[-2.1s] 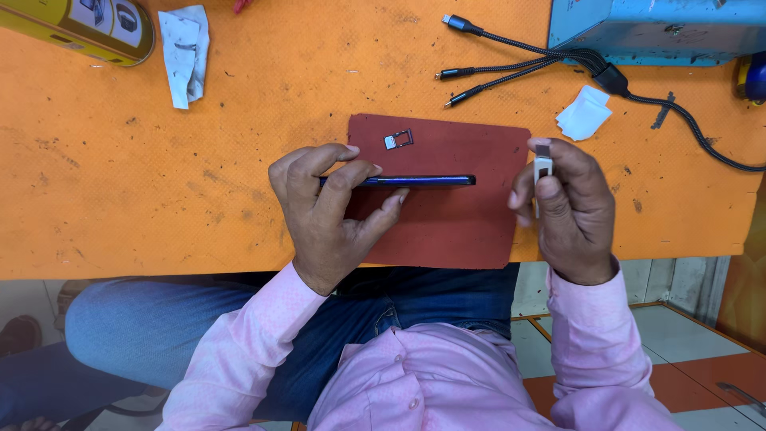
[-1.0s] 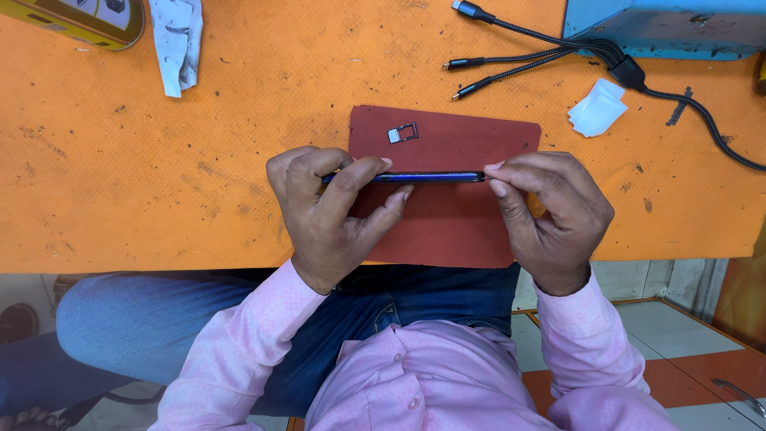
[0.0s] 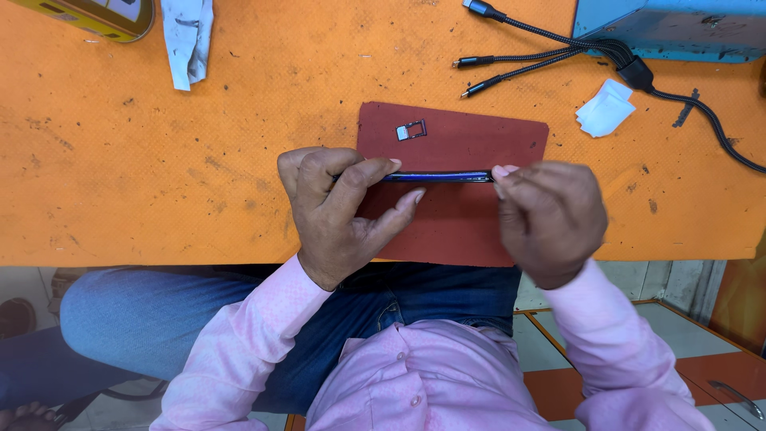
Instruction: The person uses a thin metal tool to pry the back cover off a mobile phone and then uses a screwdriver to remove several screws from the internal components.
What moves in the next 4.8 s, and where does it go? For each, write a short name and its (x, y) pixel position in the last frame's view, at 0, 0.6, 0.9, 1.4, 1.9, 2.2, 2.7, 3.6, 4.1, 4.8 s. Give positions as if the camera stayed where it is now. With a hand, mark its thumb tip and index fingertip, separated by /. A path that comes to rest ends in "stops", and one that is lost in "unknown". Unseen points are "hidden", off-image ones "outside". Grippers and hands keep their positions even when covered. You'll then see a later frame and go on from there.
blue smartphone: (414, 177) (413, 182) (415, 200) (469, 224) (465, 228) (463, 229) (471, 226) (464, 240) (463, 234) (443, 200)
blue phone back cover: (414, 175) (413, 180) (418, 194) (467, 219) (464, 223) (461, 224) (467, 222) (458, 236) (451, 228) (442, 197)
thin metal pry tool: (496, 178) (496, 221) hidden hidden hidden hidden hidden hidden hidden hidden
left hand: (413, 192)/(389, 167) (396, 208)/(387, 166) (416, 242)/(409, 160) (434, 269)/(494, 187) (414, 252)/(493, 187) (415, 249)/(495, 189) (428, 257)/(505, 179) (441, 300)/(497, 181) (465, 262)/(479, 166) (407, 255)/(456, 159)
right hand: (497, 177)/(503, 177) (470, 221)/(469, 216) (469, 227)/(469, 220) (539, 220)/(556, 211) (522, 226)/(533, 212) (522, 226)/(534, 213) (526, 221)/(539, 216) (531, 218)/(522, 228) (466, 194)/(491, 172) (503, 161)/(521, 160)

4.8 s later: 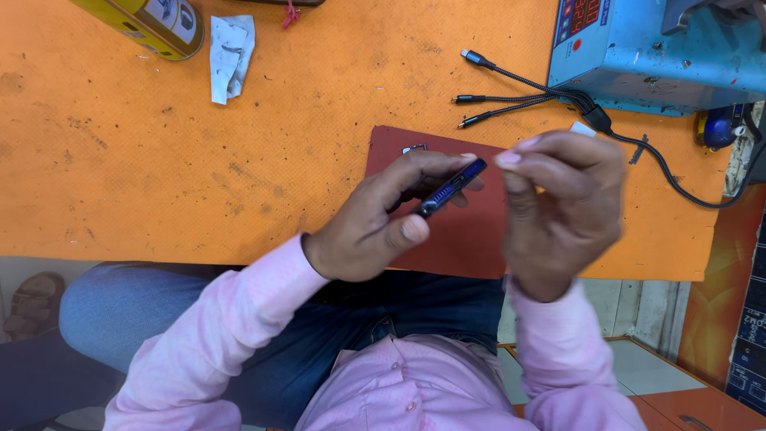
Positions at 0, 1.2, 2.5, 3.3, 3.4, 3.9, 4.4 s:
blue smartphone: (448, 192) (442, 223) (440, 232) (397, 220) (400, 221) (409, 232) (424, 226)
blue phone back cover: (446, 189) (442, 219) (440, 229) (397, 217) (400, 218) (409, 229) (426, 222)
left hand: (421, 229)/(456, 164) (392, 250)/(460, 201) (405, 272)/(465, 201) (354, 229)/(421, 199) (358, 231)/(423, 201) (372, 238)/(435, 214) (407, 252)/(450, 193)
right hand: (495, 164)/(509, 162) (498, 206)/(505, 196) (487, 210)/(513, 213) (457, 217)/(467, 206) (455, 218)/(464, 207) (460, 227)/(470, 214) (477, 210)/(485, 214)

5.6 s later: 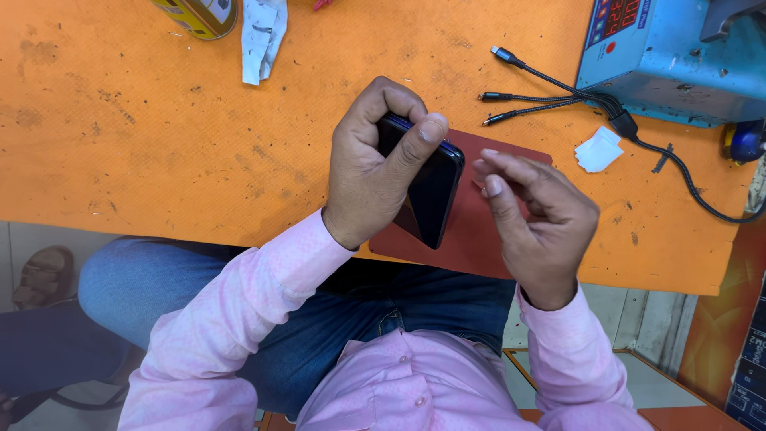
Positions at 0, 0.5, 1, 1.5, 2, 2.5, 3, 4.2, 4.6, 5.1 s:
blue smartphone: (426, 186) (438, 195) (434, 196) (421, 183) (434, 168) (459, 198) (480, 224) (424, 195) (438, 181) (412, 164)
blue phone back cover: (452, 153) (466, 160) (462, 161) (444, 180) (438, 163) (473, 191) (494, 224) (426, 193) (441, 179) (416, 162)
thin metal pry tool: (481, 187) (494, 194) (509, 201) stops
left hand: (438, 125)/(419, 134) (455, 138)/(442, 146) (452, 136)/(436, 148) (424, 115)/(415, 136) (481, 205)/(446, 143) (470, 229)/(458, 147) (466, 221)/(503, 178) (458, 209)/(518, 249) (436, 236)/(460, 162) (445, 207)/(356, 97)
right hand: (488, 174)/(490, 152) (482, 172)/(488, 158) (469, 182)/(480, 173) (445, 230)/(449, 216) (492, 220)/(495, 183) (503, 229)/(509, 177) (513, 235)/(541, 193) (460, 239)/(476, 210) (449, 218)/(453, 195) (453, 231)/(451, 185)

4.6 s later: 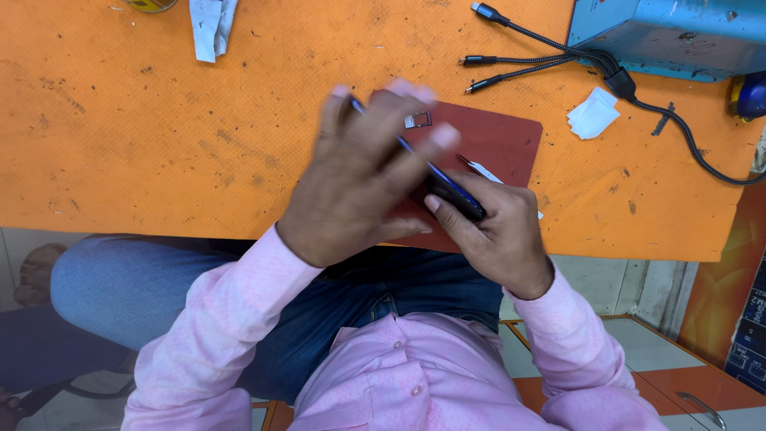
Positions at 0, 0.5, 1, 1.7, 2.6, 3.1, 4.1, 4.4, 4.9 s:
blue smartphone: (419, 162) (389, 144) (393, 144) (406, 151) (424, 167) (400, 155) (404, 153) (464, 169) (425, 149)
blue phone back cover: (421, 159) (393, 141) (397, 142) (420, 146) (438, 138) (412, 150) (409, 147) (510, 171) (433, 139)
left hand: (420, 220)/(439, 141) (428, 189)/(320, 70) (435, 194)/(326, 53) (431, 208)/(373, 86) (450, 226)/(410, 110) (444, 216)/(366, 78) (406, 176)/(353, 87) (415, 196)/(334, 81) (443, 213)/(430, 160)
right hand: (433, 201)/(437, 175) (438, 214)/(433, 165) (453, 216)/(443, 175) (449, 204)/(445, 169) (455, 161)/(467, 136) (459, 204)/(445, 146) (426, 207)/(446, 169) (477, 182)/(505, 163) (464, 191)/(470, 144)

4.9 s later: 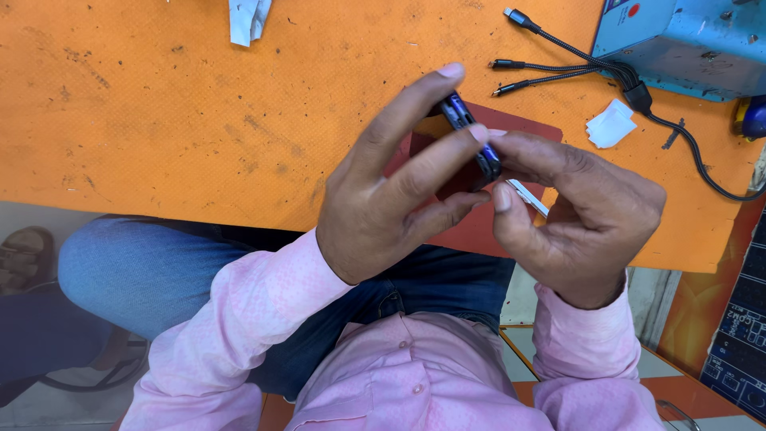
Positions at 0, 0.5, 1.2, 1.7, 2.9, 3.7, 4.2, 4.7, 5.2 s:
blue smartphone: (461, 134) (465, 120) (405, 102) (378, 116) (374, 144) (376, 147) (383, 152) (367, 139) (366, 139)
blue phone back cover: (470, 125) (480, 108) (416, 87) (382, 110) (377, 136) (378, 139) (385, 145) (384, 139) (383, 138)
thin metal pry tool: (529, 199) (529, 199) (515, 189) (508, 185) hidden hidden hidden (501, 186) hidden
left hand: (469, 202)/(471, 143) (481, 182)/(477, 135) (413, 98)/(359, 35) (384, 114)/(327, 48) (392, 139)/(329, 102) (398, 147)/(331, 106) (410, 149)/(343, 130) (376, 130)/(312, 111) (371, 129)/(308, 113)
right hand: (499, 178)/(508, 132) (493, 141)/(503, 104) (461, 175)/(457, 156) (481, 173)/(484, 155) (465, 173)/(472, 168) (461, 174)/(470, 168) (460, 165)/(468, 169) (474, 163)/(479, 155) (468, 165)/(472, 157)

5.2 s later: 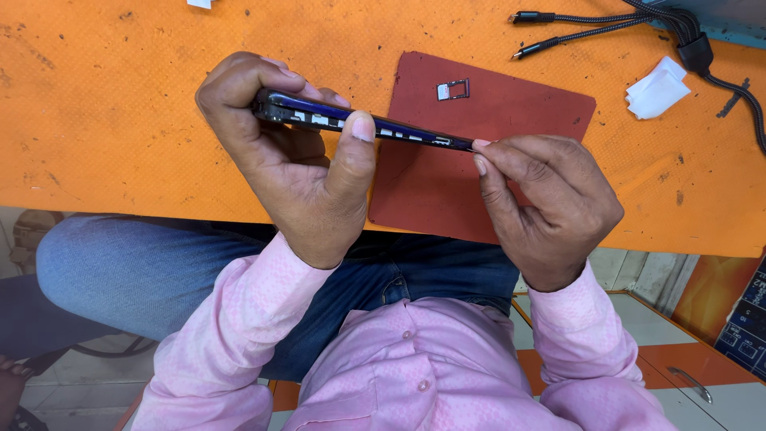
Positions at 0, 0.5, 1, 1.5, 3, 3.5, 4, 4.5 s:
blue smartphone: (359, 125) (360, 128) (363, 131) (348, 109) (350, 131) (337, 145) (327, 135) (326, 141)
blue phone back cover: (381, 123) (385, 127) (385, 126) (351, 102) (360, 114) (352, 113) (366, 85) (376, 77)
left hand: (366, 112)/(285, 92) (373, 120)/(289, 94) (373, 123)/(291, 112) (324, 92)/(264, 69) (339, 111)/(293, 38) (325, 137)/(271, 45) (309, 130)/(263, 39) (300, 135)/(249, 54)
right hand: (483, 151)/(488, 142) (483, 150)/(491, 143) (479, 138)/(482, 143) (485, 150)/(488, 148) (458, 164)/(444, 109) (433, 174)/(426, 128) (455, 143)/(448, 109) (475, 112)/(463, 87)

